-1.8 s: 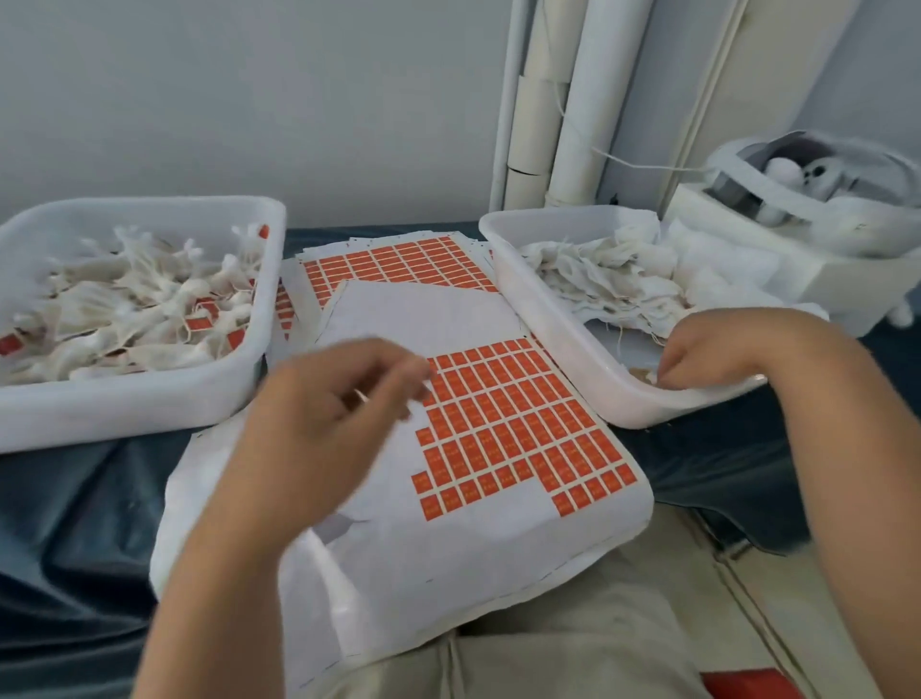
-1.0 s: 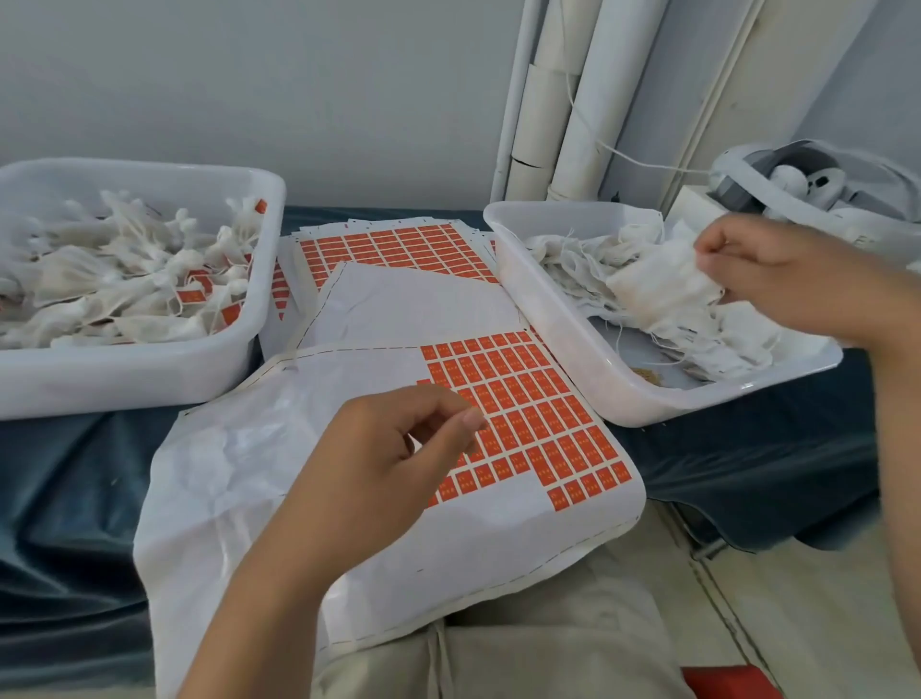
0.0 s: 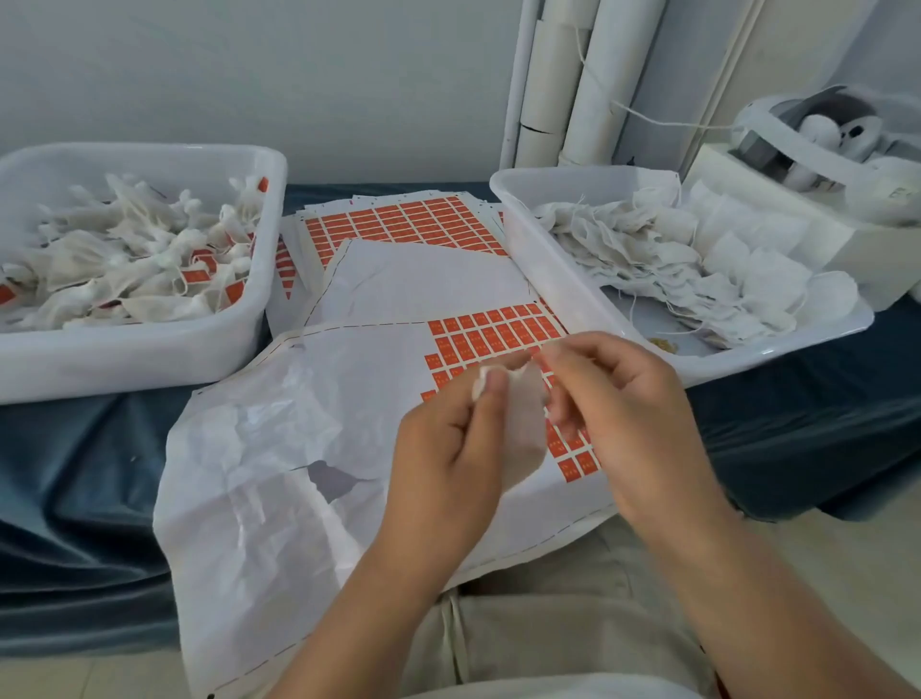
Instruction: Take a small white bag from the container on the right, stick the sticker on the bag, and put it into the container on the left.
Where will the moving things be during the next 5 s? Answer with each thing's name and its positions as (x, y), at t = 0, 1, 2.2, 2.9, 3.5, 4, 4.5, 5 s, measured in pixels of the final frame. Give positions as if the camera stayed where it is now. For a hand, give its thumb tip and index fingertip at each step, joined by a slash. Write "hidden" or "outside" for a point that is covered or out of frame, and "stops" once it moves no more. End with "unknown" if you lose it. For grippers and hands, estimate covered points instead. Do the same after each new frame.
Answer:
small white drawstring bag: (521, 422) (520, 455) (530, 424) (529, 458) (534, 462) (560, 471) (562, 461) (562, 454)
left hand: (493, 366)/(540, 360) (419, 341)/(449, 375) (500, 391)/(494, 426) (490, 392)/(496, 391) (484, 406)/(487, 418) (518, 426)/(538, 443) (520, 417)/(530, 414) (509, 413)/(516, 436)
right hand: (551, 345)/(535, 359) (509, 383)/(507, 449) (522, 364)/(474, 377) (499, 404)/(476, 461) (505, 402)/(490, 463) (512, 413)/(522, 463) (516, 402)/(527, 458) (526, 395)/(528, 452)

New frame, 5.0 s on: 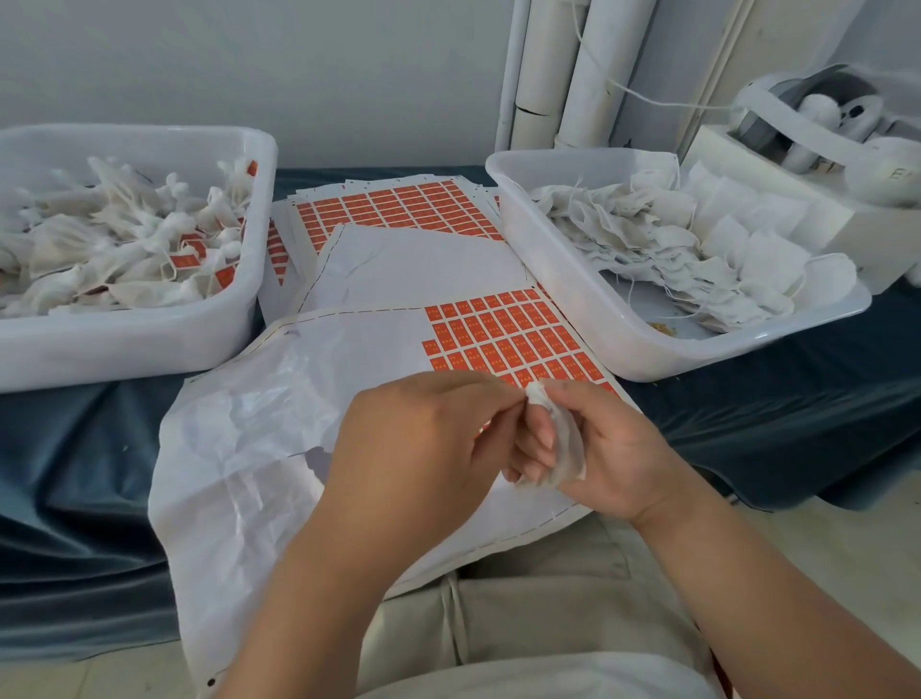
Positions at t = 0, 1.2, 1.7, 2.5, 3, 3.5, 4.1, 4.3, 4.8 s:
small white drawstring bag: (563, 437) (523, 449) (525, 438) (519, 431) (527, 435) (522, 440) (522, 549) (508, 576) (490, 555)
small orange sticker: (434, 452) (434, 452) (434, 452) (434, 452) (434, 452) (434, 452) (434, 452) (434, 452) (439, 420)
left hand: (508, 396)/(515, 419) (463, 372)/(487, 378) (474, 378)/(487, 388) (465, 369)/(470, 386) (457, 367)/(472, 373) (490, 373)/(475, 416) (457, 477)/(448, 401) (445, 432)/(444, 398) (445, 434)/(442, 404)
right hand: (526, 377)/(528, 434) (501, 378)/(492, 387) (513, 381)/(519, 374) (513, 362)/(510, 363) (526, 348)/(504, 371) (514, 361)/(495, 377) (445, 463)/(485, 501) (427, 498)/(405, 542) (454, 443)/(423, 475)

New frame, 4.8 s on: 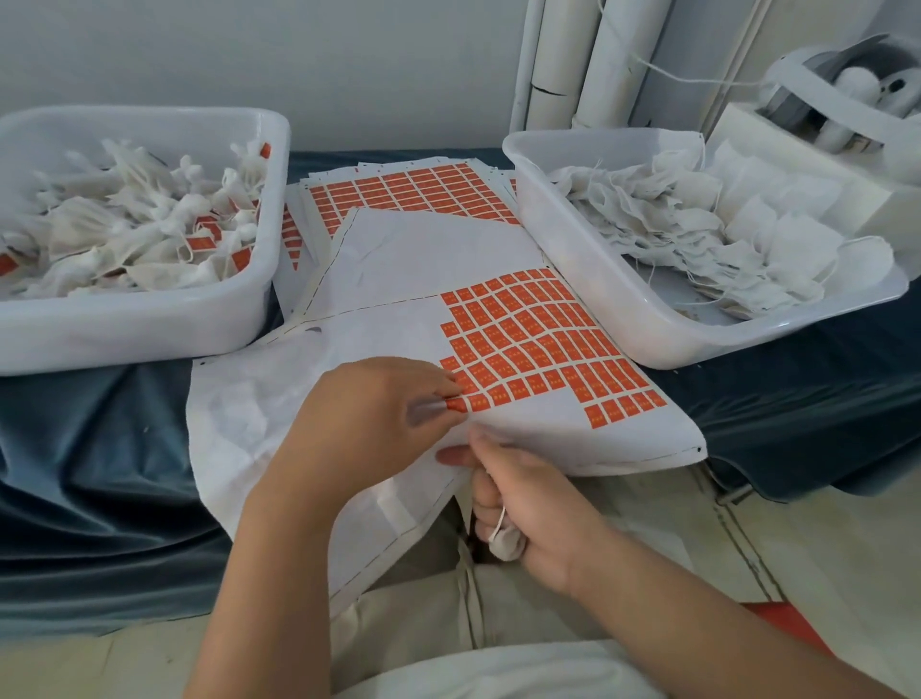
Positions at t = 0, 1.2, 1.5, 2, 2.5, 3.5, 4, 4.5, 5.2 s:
small white drawstring bag: (507, 540) (510, 501) (519, 497) (535, 495) (528, 496) (516, 526) (505, 435) (500, 438) (453, 521)
sheet of orange stickers: (417, 411) (439, 409) (440, 407) (439, 409) (436, 407) (425, 403) (398, 402) stops
small orange sticker: (456, 405) (470, 405) (471, 405) (457, 391) (475, 397) (414, 347) (448, 309) (478, 337) (488, 345)
left hand: (463, 419)/(459, 390) (476, 397)/(459, 410) (498, 418)/(479, 402) (456, 392)/(462, 355) (465, 392)/(465, 398) (390, 324)/(405, 342) (414, 299)/(437, 314) (447, 324)/(459, 340) (465, 324)/(477, 349)
right hand: (471, 428)/(439, 460) (480, 405)/(482, 463) (494, 383)/(476, 447) (510, 372)/(482, 441) (493, 388)/(473, 430) (472, 416)/(460, 488) (519, 344)/(468, 342) (521, 363)/(479, 329) (435, 459)/(423, 473)

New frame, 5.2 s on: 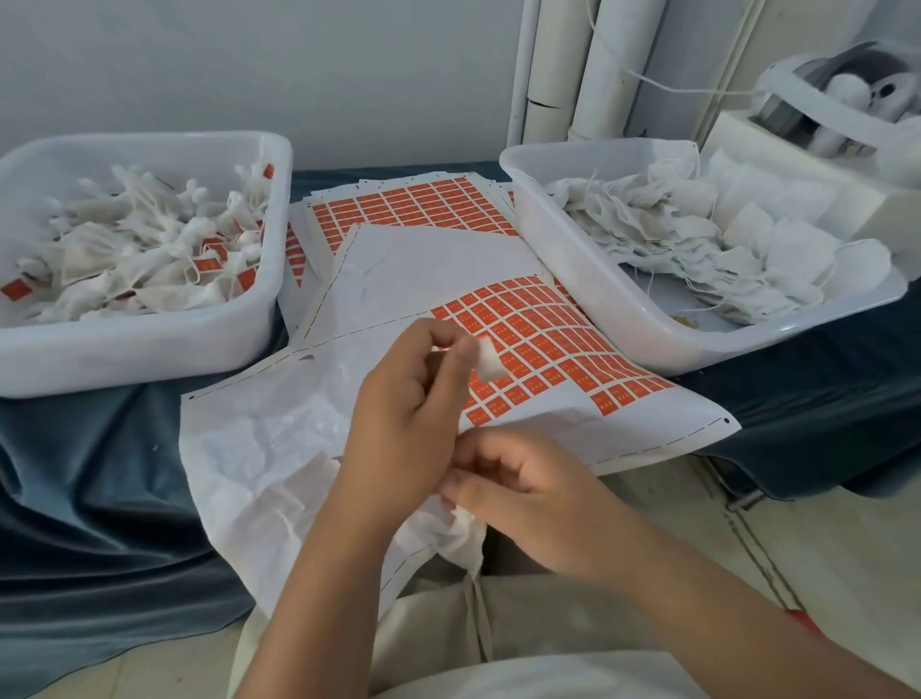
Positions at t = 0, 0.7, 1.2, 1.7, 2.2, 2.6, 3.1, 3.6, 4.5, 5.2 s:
small white drawstring bag: (458, 533) (514, 510) (519, 447) (508, 417) (491, 484) (470, 495) (470, 489) (429, 479) (155, 203) (155, 203)
small orange sticker: (488, 359) (516, 361) (534, 372) (549, 374) (546, 391) (547, 410) (516, 377) (467, 345) (186, 186) (186, 186)
left hand: (464, 339)/(477, 362) (485, 350)/(507, 377) (499, 357)/(519, 378) (487, 344)/(539, 362) (543, 365)/(523, 340) (541, 394)/(546, 385) (504, 360)/(525, 376) (447, 327)/(460, 344) (155, 142)/(177, 166) (505, 343)/(511, 390)
right hand: (439, 472)/(427, 486) (507, 393)/(519, 396) (551, 341)/(558, 358) (558, 333)/(564, 351) (559, 340)/(556, 352) (547, 346)/(545, 356) (523, 365)/(530, 414) (532, 362)/(504, 404) (516, 400)/(500, 424) (709, 310)/(747, 298)

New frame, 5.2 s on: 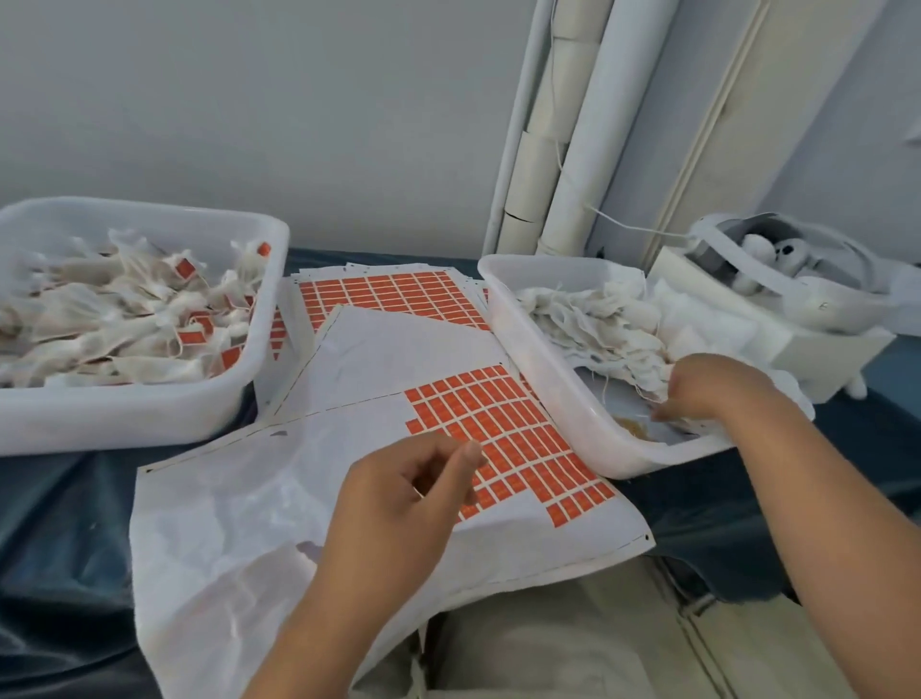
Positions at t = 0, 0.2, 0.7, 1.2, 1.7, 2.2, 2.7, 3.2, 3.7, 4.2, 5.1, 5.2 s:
small white drawstring bag: hidden (693, 419) (668, 378) (536, 509) (501, 522) (487, 489) (510, 493) (489, 524) (493, 507) (475, 463) (471, 537) (464, 534)
left hand: (476, 449)/(477, 492) (470, 447)/(478, 483) (484, 457)/(488, 485) (564, 509)/(542, 446) (507, 494)/(510, 516) (515, 481)/(534, 495) (508, 487)/(522, 530) (518, 505)/(528, 531) (508, 477)/(538, 490) (487, 461)/(472, 521) (491, 488)/(489, 549) (487, 476)/(482, 538)
right hand: (656, 418)/(687, 411) (689, 396)/(694, 399) (666, 336)/(664, 346) (492, 461)/(473, 421) (524, 453)/(503, 461) (547, 441)/(581, 475) (583, 412)/(612, 441) (577, 413)/(569, 448) (508, 449)/(497, 472) (495, 493)/(484, 510) (505, 484)/(493, 486) (505, 485)/(493, 501)

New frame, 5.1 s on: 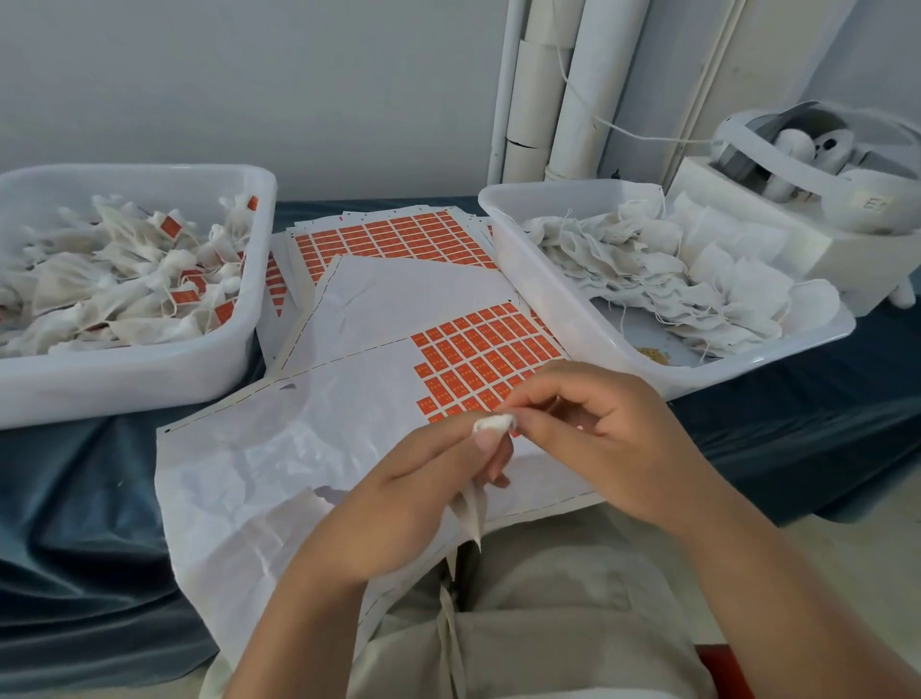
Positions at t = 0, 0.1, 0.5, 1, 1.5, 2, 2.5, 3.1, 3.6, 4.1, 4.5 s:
small white drawstring bag: (478, 468) (471, 467) (466, 469) (455, 497) (449, 486) (455, 474) (478, 455) (473, 450) (477, 431) (482, 418) (559, 440)
left hand: (494, 419)/(497, 479) (490, 408)/(489, 470) (481, 411)/(489, 469) (506, 424)/(488, 470) (496, 410)/(484, 453) (484, 400)/(488, 453) (527, 443)/(506, 439) (501, 401)/(506, 417) (480, 398)/(491, 439) (482, 400)/(492, 443) (480, 435)/(469, 398)
right hand: (510, 414)/(498, 417) (512, 417)/(499, 433) (516, 415)/(503, 433) (525, 445)/(511, 472) (514, 420)/(512, 429) (523, 417)/(520, 438) (547, 441)/(538, 458) (545, 404)/(553, 406) (546, 372)/(549, 376) (541, 363)/(555, 376) (569, 358)/(576, 376)

